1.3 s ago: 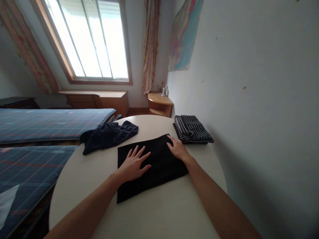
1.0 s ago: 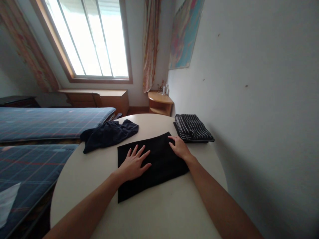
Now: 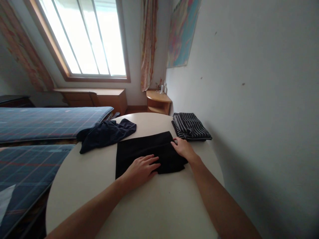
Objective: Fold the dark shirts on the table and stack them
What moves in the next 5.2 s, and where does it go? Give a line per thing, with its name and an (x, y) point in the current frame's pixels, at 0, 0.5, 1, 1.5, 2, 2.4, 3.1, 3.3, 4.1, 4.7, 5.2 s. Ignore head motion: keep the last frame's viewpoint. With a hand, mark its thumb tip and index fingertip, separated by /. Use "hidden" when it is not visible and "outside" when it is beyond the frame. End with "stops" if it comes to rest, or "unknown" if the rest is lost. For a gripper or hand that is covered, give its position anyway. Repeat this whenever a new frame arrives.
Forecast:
black shirt: (150, 155) (149, 154) (147, 151) (145, 148) (146, 150) (150, 156) (153, 163) (153, 163) (155, 162) (156, 160) (149, 162)
left hand: (157, 173)/(161, 166) (157, 169)/(162, 165) (155, 166)/(160, 163) (155, 162)/(159, 158) (154, 171)/(161, 169) (157, 170)/(161, 164) (156, 165)/(154, 150) (153, 162)/(150, 146) (158, 175)/(159, 157) (159, 171)/(160, 153) (127, 145)/(128, 144)
right hand: (173, 142)/(174, 139) (175, 142)/(176, 137) (172, 141)/(175, 138) (176, 141)/(174, 133) (169, 143)/(172, 139) (171, 143)/(177, 146) (173, 142)/(169, 137) (173, 141)/(169, 136) (175, 141)/(171, 135) (174, 135)/(169, 129) (160, 132)/(155, 128)

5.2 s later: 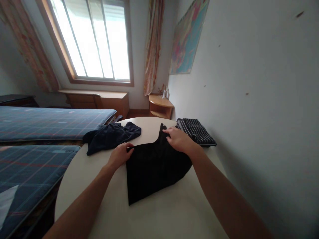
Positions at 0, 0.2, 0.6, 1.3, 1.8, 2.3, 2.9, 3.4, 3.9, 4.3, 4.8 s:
black shirt: (156, 166) (151, 168) (148, 168) (145, 170) (152, 163) (158, 154) (159, 155) (159, 157) (159, 157) (158, 163) (163, 168)
left hand: (133, 148)/(134, 147) (132, 149)/(132, 148) (126, 140)/(128, 146) (131, 145)/(130, 146) (133, 145)/(133, 147) (138, 148)/(137, 149) (143, 161)/(139, 139) (141, 159)/(140, 140) (136, 150)/(140, 142) (155, 161)/(155, 148) (157, 172)/(160, 154)
right hand: (167, 137)/(162, 132) (156, 141)/(150, 137) (132, 162)/(131, 159) (124, 169)/(123, 161) (149, 189)/(141, 171) (160, 171)/(154, 160) (161, 164)/(157, 159) (158, 165)/(154, 162) (157, 167)/(152, 163) (160, 154)/(158, 148) (167, 152)/(173, 156)

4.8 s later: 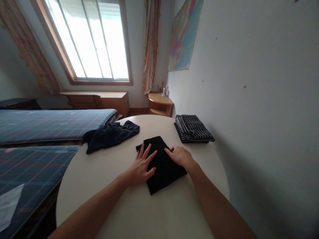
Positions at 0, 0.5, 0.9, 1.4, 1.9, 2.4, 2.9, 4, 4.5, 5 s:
black shirt: (160, 165) (162, 165) (165, 162) (176, 134) (191, 115) (191, 126) (194, 125) stops
navy collared button shirt: (111, 135) (111, 135) (111, 135) (111, 135) (111, 135) (111, 135) (111, 135) (148, 155) (148, 160) (150, 164)
left hand: (155, 168)/(158, 151) (159, 168)/(158, 150) (162, 170)/(163, 153) (156, 163)/(152, 151) (155, 164)/(153, 152) (155, 164)/(153, 152) (129, 144)/(125, 136) (137, 148)/(134, 137) (126, 140)/(131, 146) (127, 150)/(119, 148)
right hand: (165, 149)/(171, 153) (166, 147)/(166, 142) (168, 146)/(164, 143) (174, 123)/(171, 121) (192, 106)/(191, 105) (189, 118)/(191, 117) (170, 129)/(171, 128) (162, 149)/(161, 142) (159, 157)/(165, 168) (156, 159)/(154, 153)

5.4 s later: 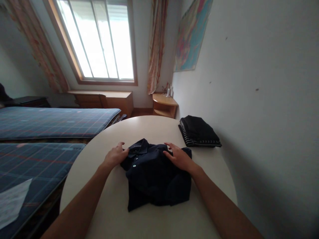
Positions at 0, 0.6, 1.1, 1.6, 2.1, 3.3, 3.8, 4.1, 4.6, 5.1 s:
navy collared button shirt: (157, 174) (160, 178) (163, 183) (166, 181) (164, 181) (160, 174) (161, 175) (156, 166) (156, 167) (156, 164)
left hand: (128, 149)/(125, 144) (139, 154)/(146, 151) (147, 154)/(149, 143) (144, 147)/(144, 143) (137, 146)/(140, 147) (126, 139)/(126, 137) (127, 153)/(124, 147) (115, 139)/(113, 135) (122, 149)/(126, 138) (123, 144)/(116, 135)
right hand: (165, 151)/(164, 143) (168, 148)/(167, 143) (168, 144)/(166, 144) (180, 135)/(178, 135) (171, 153)/(174, 137) (182, 141)/(180, 138) (181, 156)/(175, 139) (187, 139)/(185, 134) (172, 159)/(168, 149) (176, 145)/(175, 140)

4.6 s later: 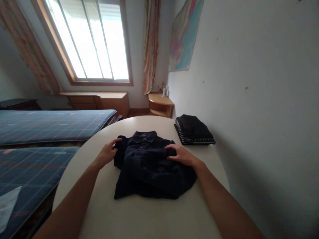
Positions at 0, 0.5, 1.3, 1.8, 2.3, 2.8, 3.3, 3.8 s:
navy collared button shirt: (152, 167) (152, 164) (151, 160) (151, 163) (149, 154) (141, 143) (142, 138) (141, 131)
left hand: (117, 150)/(122, 140) (119, 146)/(111, 136) (111, 146)/(113, 144) (135, 155)/(135, 148) (147, 158)/(145, 154) (133, 148)/(133, 142) (136, 148)/(134, 139) (127, 147)/(124, 140)
right hand: (168, 158)/(164, 149) (172, 144)/(170, 139) (170, 143)/(169, 137) (151, 141)/(155, 143) (145, 134)/(149, 131) (151, 142)/(153, 138) (143, 155)/(150, 144) (146, 145)/(152, 136)

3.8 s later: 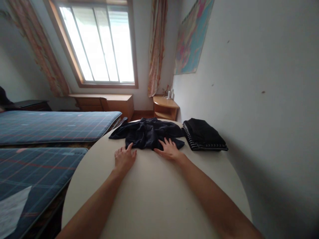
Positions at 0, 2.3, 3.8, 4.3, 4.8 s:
navy collared button shirt: (149, 134) (153, 142) (153, 144) stops
right hand: (155, 149)/(160, 140) (189, 147)/(186, 136) (160, 165)/(158, 164) (166, 167)/(163, 162) (166, 167)/(162, 162)

